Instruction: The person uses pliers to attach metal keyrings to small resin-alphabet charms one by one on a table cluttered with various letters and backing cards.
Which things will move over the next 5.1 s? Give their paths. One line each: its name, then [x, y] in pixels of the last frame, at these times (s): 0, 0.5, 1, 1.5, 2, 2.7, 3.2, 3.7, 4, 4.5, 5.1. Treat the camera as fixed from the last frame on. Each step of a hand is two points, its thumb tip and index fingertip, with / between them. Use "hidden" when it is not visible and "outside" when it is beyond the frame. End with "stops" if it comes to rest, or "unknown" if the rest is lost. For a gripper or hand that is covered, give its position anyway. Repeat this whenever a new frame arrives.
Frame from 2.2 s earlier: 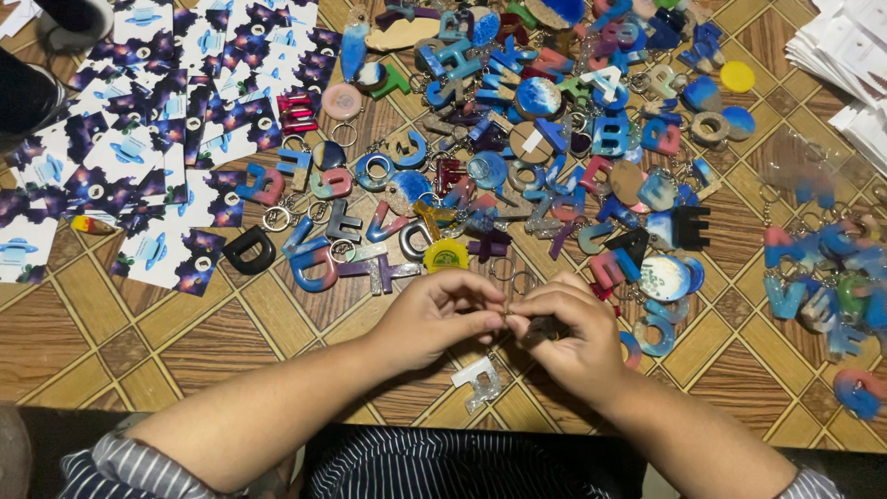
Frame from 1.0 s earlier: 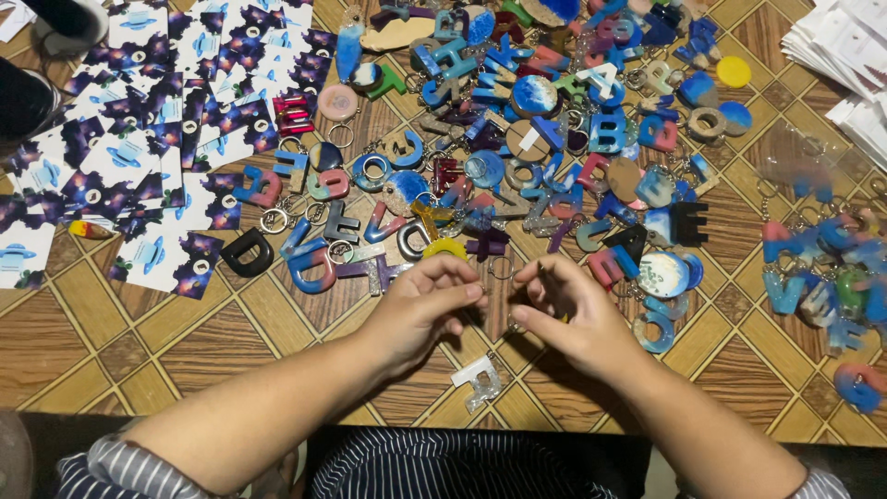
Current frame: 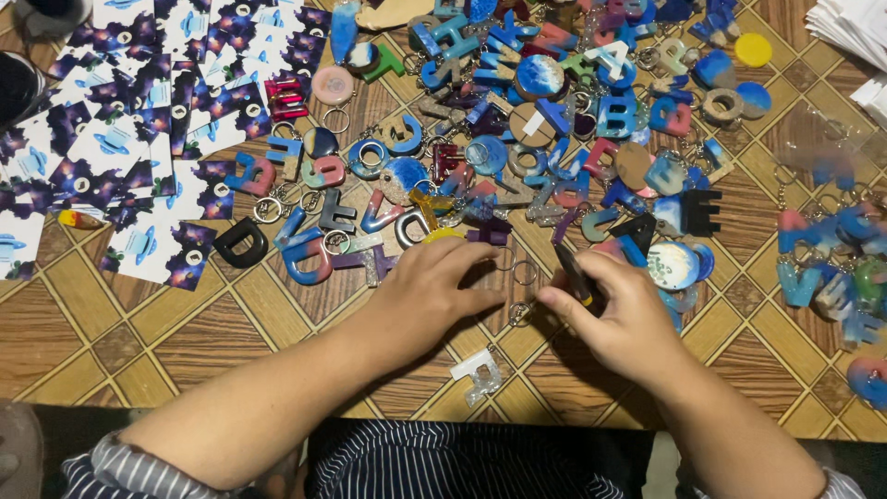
black and yellow needle-nose pliers: [579, 280] [562, 280] [533, 302] [537, 307] [534, 308] [523, 303] [525, 308] [517, 329] [518, 336] [519, 346] [516, 350]
tiny metal jump ring: hidden hidden hidden hidden [493, 291] [479, 284] [481, 291] [473, 322] [473, 332] [474, 347] [474, 356]
left hand: [481, 297]/[494, 295] [484, 292]/[479, 289] [493, 306]/[495, 299] [494, 320]/[501, 296] [487, 293]/[484, 290] [478, 280]/[479, 284] [475, 287]/[481, 292] [472, 317]/[451, 339] [473, 324]/[444, 344] [474, 344]/[444, 358] [475, 352]/[445, 366]
right hand: [544, 294]/[557, 289] [547, 296]/[550, 286] [507, 324]/[509, 305] [517, 315]/[517, 305] [524, 322]/[517, 305] [528, 320]/[515, 301] [528, 324]/[514, 305] [521, 340]/[507, 326] [520, 345]/[501, 332] [515, 347]/[511, 344] [512, 351]/[508, 336]

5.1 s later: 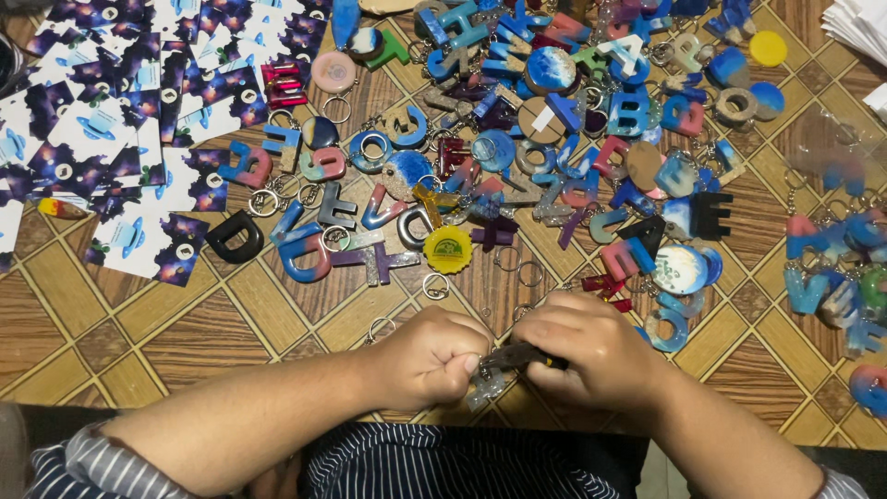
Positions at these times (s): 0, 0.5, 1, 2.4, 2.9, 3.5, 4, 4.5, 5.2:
black and yellow needle-nose pliers: [524, 356] [532, 341] [545, 321] [543, 308] [541, 319] [563, 299] [567, 293] [568, 291] [560, 299]
metal keyring with short chain: [381, 330] [381, 330] [381, 330] [381, 330] [381, 330] [381, 330] hidden hidden [455, 259]
tiny metal jump ring: [481, 363] [492, 340] [501, 311] [497, 292] [494, 306] [521, 283] [527, 275] [526, 271] [516, 282]
left hand: [483, 361]/[451, 373] [502, 355]/[491, 334] [489, 309]/[506, 297] [488, 286]/[506, 272] [483, 287]/[507, 276] [439, 276]/[466, 276] [417, 326]/[412, 302] [370, 322]/[380, 329] [444, 259]/[448, 244]
right hand: [520, 357]/[515, 342] [523, 347]/[514, 339] [544, 334]/[528, 322] [555, 334]/[527, 311] [550, 343]/[522, 320] [575, 324]/[547, 304] [566, 314]/[554, 296] [568, 311]/[556, 296] [565, 320]/[549, 305]

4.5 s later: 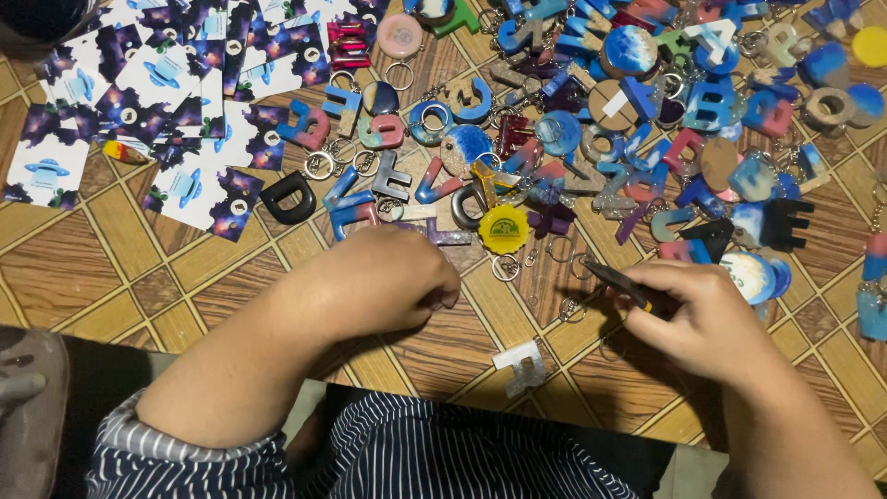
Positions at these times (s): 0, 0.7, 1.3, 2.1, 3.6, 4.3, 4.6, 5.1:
black and yellow needle-nose pliers: [626, 287] [618, 294] [604, 304] [601, 304] [603, 311] stops
metal keyring with short chain: hidden [526, 240] [526, 248] [527, 260] [532, 270] [536, 280] [542, 279] [546, 264]
tiny metal jump ring: [582, 262] [573, 272] [555, 282] stops
left hand: [423, 296]/[430, 304] [508, 240]/[512, 225] [504, 231]/[507, 204] [508, 240]/[510, 215] [508, 253]/[516, 226] [510, 279]/[525, 248] [516, 268]/[520, 253] [529, 268]/[524, 237]
right hand: [624, 308]/[611, 291] [622, 317]/[605, 299] [616, 327]/[590, 301] [614, 328]/[590, 308] [610, 343]/[592, 335] stops

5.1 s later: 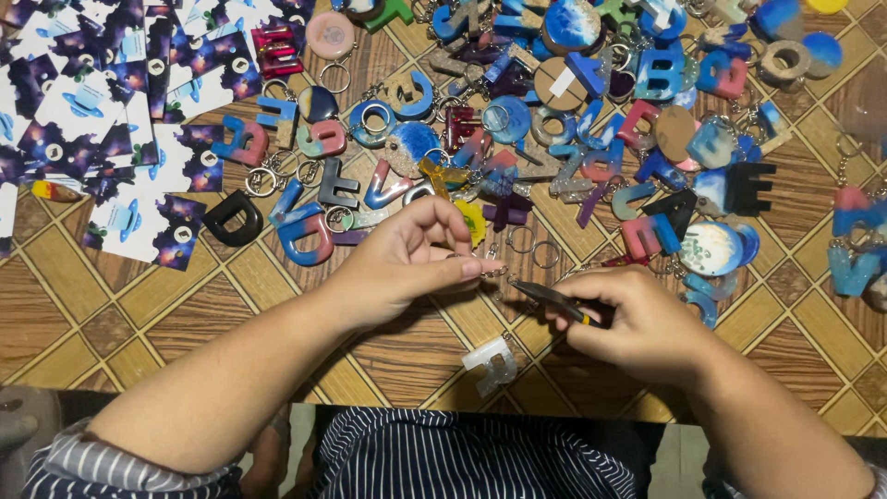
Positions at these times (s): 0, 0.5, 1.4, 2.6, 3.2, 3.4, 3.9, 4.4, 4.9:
black and yellow needle-nose pliers: [559, 302] [559, 303] [582, 279] [560, 289] [568, 286] [575, 277] [558, 288] [559, 288] [565, 289]
metal keyring with short chain: [485, 266] [483, 267] [465, 262] [460, 264] [457, 258] [462, 261] [465, 264] stops
left hand: [475, 268]/[469, 236] [475, 265]/[469, 240] [465, 251]/[459, 240] [463, 267]/[460, 238] [465, 254]/[457, 232] [468, 259]/[466, 238] [472, 260]/[469, 239] stops
right hand: [574, 330]/[554, 326] [572, 333]/[554, 328] [595, 304]/[576, 284] [583, 310]/[590, 298] [585, 307]/[581, 282] [584, 306]/[570, 290] [564, 321]/[550, 310] stops

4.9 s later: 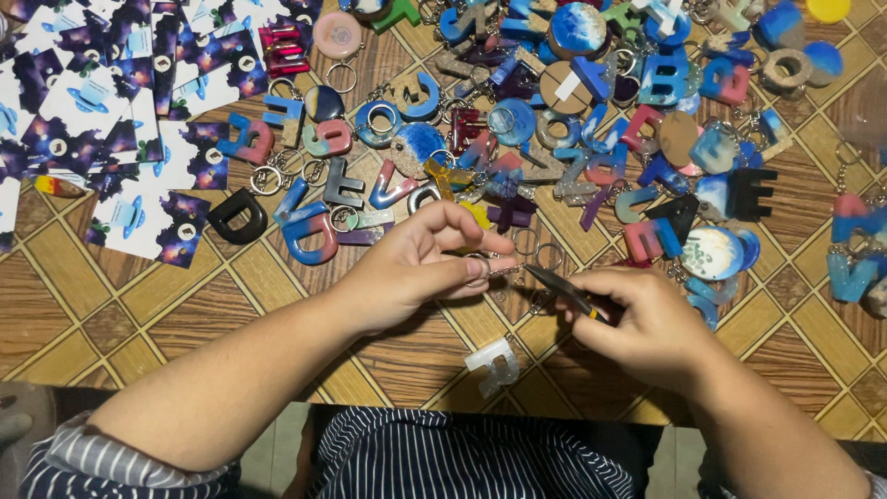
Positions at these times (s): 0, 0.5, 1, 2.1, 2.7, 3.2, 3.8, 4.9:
black and yellow needle-nose pliers: [568, 291] [574, 286] [580, 278] [639, 234] [679, 230] [586, 277] [605, 295] [610, 276]
metal keyring with short chain: [477, 266] [483, 274] [480, 256] [467, 288] [470, 264] [470, 269] hidden hidden
left hand: [479, 267]/[473, 242] [483, 292]/[482, 243] [473, 260]/[470, 232] [469, 313]/[480, 283] [472, 283]/[474, 255] [476, 286]/[476, 265] [545, 328]/[553, 277] [551, 313]/[557, 303]
right hand: [570, 321]/[557, 308] [582, 318]/[564, 305] [589, 310]/[571, 290] [641, 255]/[631, 224] [658, 257]/[658, 254] [606, 287]/[615, 281] [584, 314]/[586, 303] [577, 298]/[596, 298]

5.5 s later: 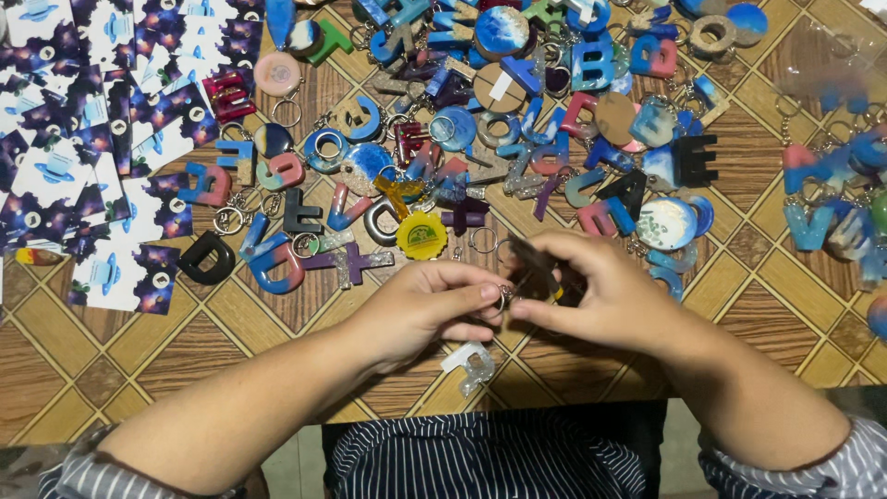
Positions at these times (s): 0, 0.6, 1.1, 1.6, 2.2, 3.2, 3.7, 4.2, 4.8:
black and yellow needle-nose pliers: [541, 269] [545, 271] [539, 282] [549, 278] [552, 268] [522, 247] [519, 248] [542, 223] [559, 328]
left hand: [495, 294]/[509, 289] [483, 287]/[508, 287] [482, 288]/[508, 290] [491, 304]/[506, 296] [482, 280]/[490, 287] [399, 159]/[407, 182] [429, 346]/[422, 345] [444, 318]/[445, 323] [444, 299]/[447, 312]
right hand: [512, 308]/[517, 276] [528, 290]/[532, 283] [513, 300]/[515, 284] [521, 297]/[524, 295] [518, 295]/[521, 282] [547, 255]/[527, 227] [551, 251]/[540, 233] [570, 245]/[554, 207] [569, 330]/[565, 311]

